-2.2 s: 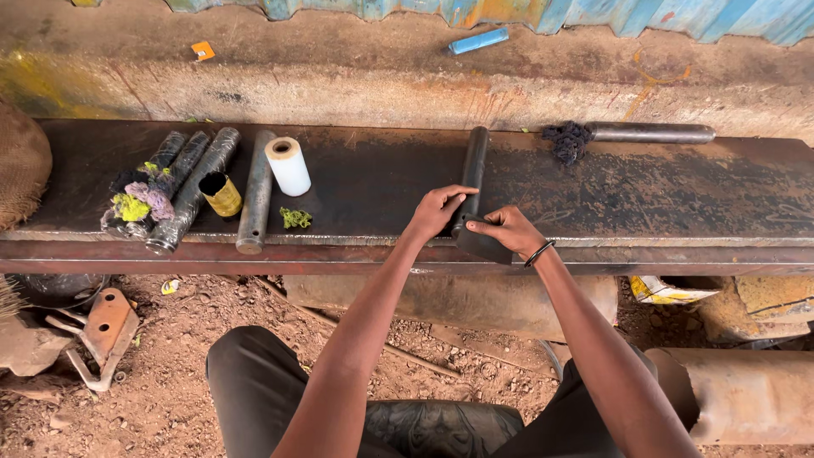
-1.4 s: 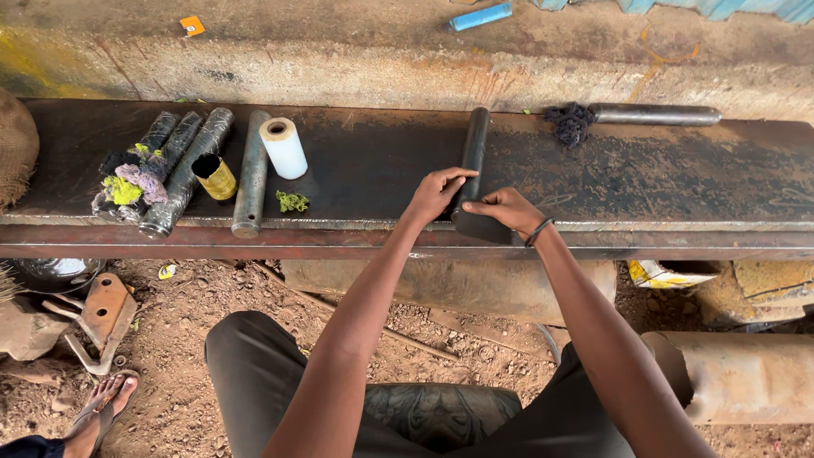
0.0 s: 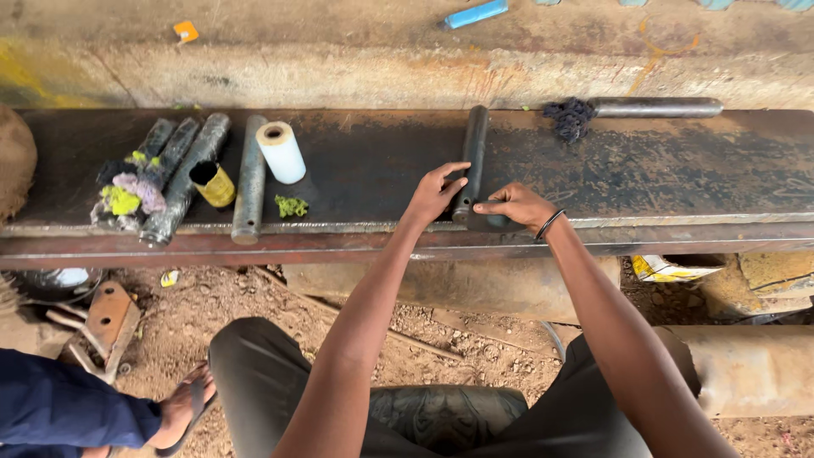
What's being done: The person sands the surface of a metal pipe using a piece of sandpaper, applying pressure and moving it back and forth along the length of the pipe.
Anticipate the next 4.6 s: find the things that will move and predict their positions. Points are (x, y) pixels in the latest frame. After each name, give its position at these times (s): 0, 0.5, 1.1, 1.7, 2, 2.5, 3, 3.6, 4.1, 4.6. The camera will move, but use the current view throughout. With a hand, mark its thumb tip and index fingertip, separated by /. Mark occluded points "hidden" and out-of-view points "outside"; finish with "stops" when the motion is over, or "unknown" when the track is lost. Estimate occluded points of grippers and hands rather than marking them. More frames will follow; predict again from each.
piece of sandpaper: (491, 216) (486, 218) (529, 175) stops
dark purple thread rag: (568, 118) (568, 118) (569, 113) (589, 158) (596, 174) (464, 180) (487, 194) (487, 197) (487, 208) (460, 175)
left hand: (466, 182)/(468, 164) (470, 182)/(472, 164) (467, 175)/(471, 161) (462, 171)/(466, 159) (464, 170)/(468, 159) (463, 175)/(468, 159) (462, 174)/(469, 165) (455, 165)/(454, 163) (445, 161)/(455, 159) (440, 193)/(452, 197)
right hand: (474, 209)/(501, 216) (471, 207)/(501, 216) (556, 141)/(569, 127) (586, 163)/(614, 141) (593, 183)/(596, 159) (474, 190)/(473, 169) (492, 211)/(501, 192) (497, 212)/(489, 197) (494, 208)/(490, 198) (448, 184)/(461, 171)

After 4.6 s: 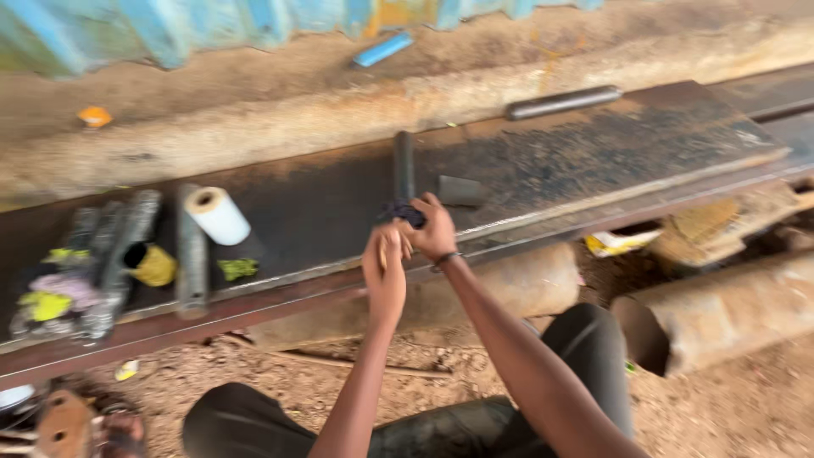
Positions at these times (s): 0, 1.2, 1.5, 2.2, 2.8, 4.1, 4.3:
dark purple thread rag: (406, 214) (435, 215) (431, 214) (429, 218) (422, 216) (414, 221) (407, 221)
left hand: (389, 234)/(402, 235) outside outside outside outside outside outside
right hand: (400, 220)/(411, 206) (429, 221)/(438, 214) (428, 220)/(436, 210) (421, 225)/(431, 212) (416, 226)/(427, 213) (416, 225)/(420, 221) (407, 228)/(407, 216)

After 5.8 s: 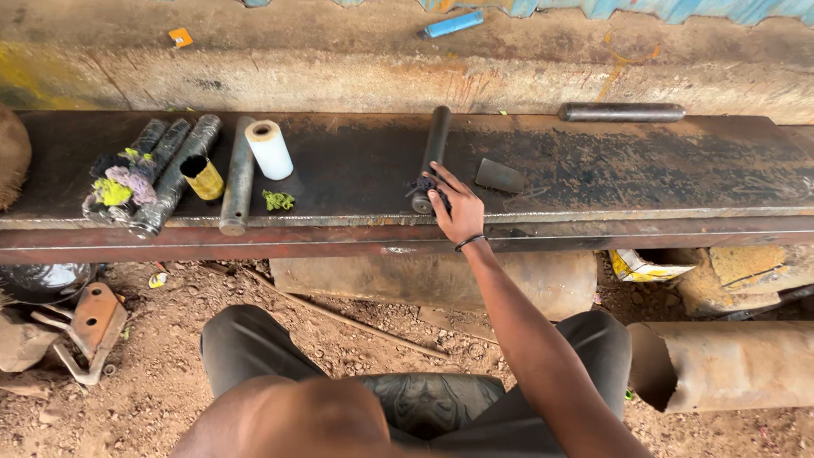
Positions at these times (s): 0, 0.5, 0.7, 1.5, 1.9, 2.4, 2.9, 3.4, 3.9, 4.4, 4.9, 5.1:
dark metal pipe: (434, 156) (434, 156) (434, 156) (416, 152) (407, 152) (408, 153) (405, 147) (407, 145) (408, 140) (407, 148) (413, 158) (410, 175)
piece of sandpaper: (500, 177) (500, 177) (500, 177) (500, 177) (500, 177) (500, 177) (500, 177) (478, 178) (415, 180) (416, 181) (448, 159) (468, 143)
dark purple thread rag: (427, 188) (426, 189) (422, 189) (445, 188) (449, 179) (408, 244) (536, 161) stops
left hand: (370, 351)/(386, 317) (408, 418)/(434, 379) (467, 289)/(472, 261) (398, 170)/(398, 166) (391, 169)/(390, 163) (393, 172)/(393, 165) (393, 167)/(392, 161) (393, 166)/(397, 152) (394, 162)/(396, 150) (404, 172)/(396, 153) (407, 204)/(391, 161) (397, 224)/(387, 179)
right hand: (432, 189)/(428, 174) (426, 188)/(424, 175) (428, 186)/(423, 175) (454, 169)/(452, 172) (443, 164)/(450, 167) (411, 237)/(406, 236) (507, 186)/(519, 149) (469, 183)/(475, 164) (414, 200)/(403, 182) (424, 192)/(416, 176) (453, 165)/(456, 165) (464, 150)/(464, 142)

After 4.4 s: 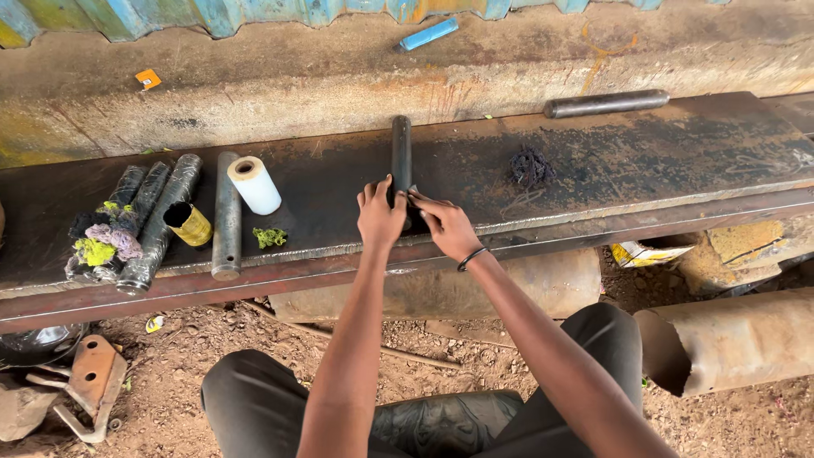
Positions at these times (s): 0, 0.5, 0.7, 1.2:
dark metal pipe: (402, 172) (409, 180) (409, 200) (403, 205)
piece of sandpaper: (415, 204) (444, 177) (463, 158) (433, 155)
left hand: (401, 195)/(390, 176) (407, 226)/(386, 185) (401, 250)/(384, 206) (396, 255)/(383, 208)
right hand: (425, 214)/(414, 199) (450, 182)/(453, 181) (460, 165)/(458, 156) (411, 181)/(414, 153)

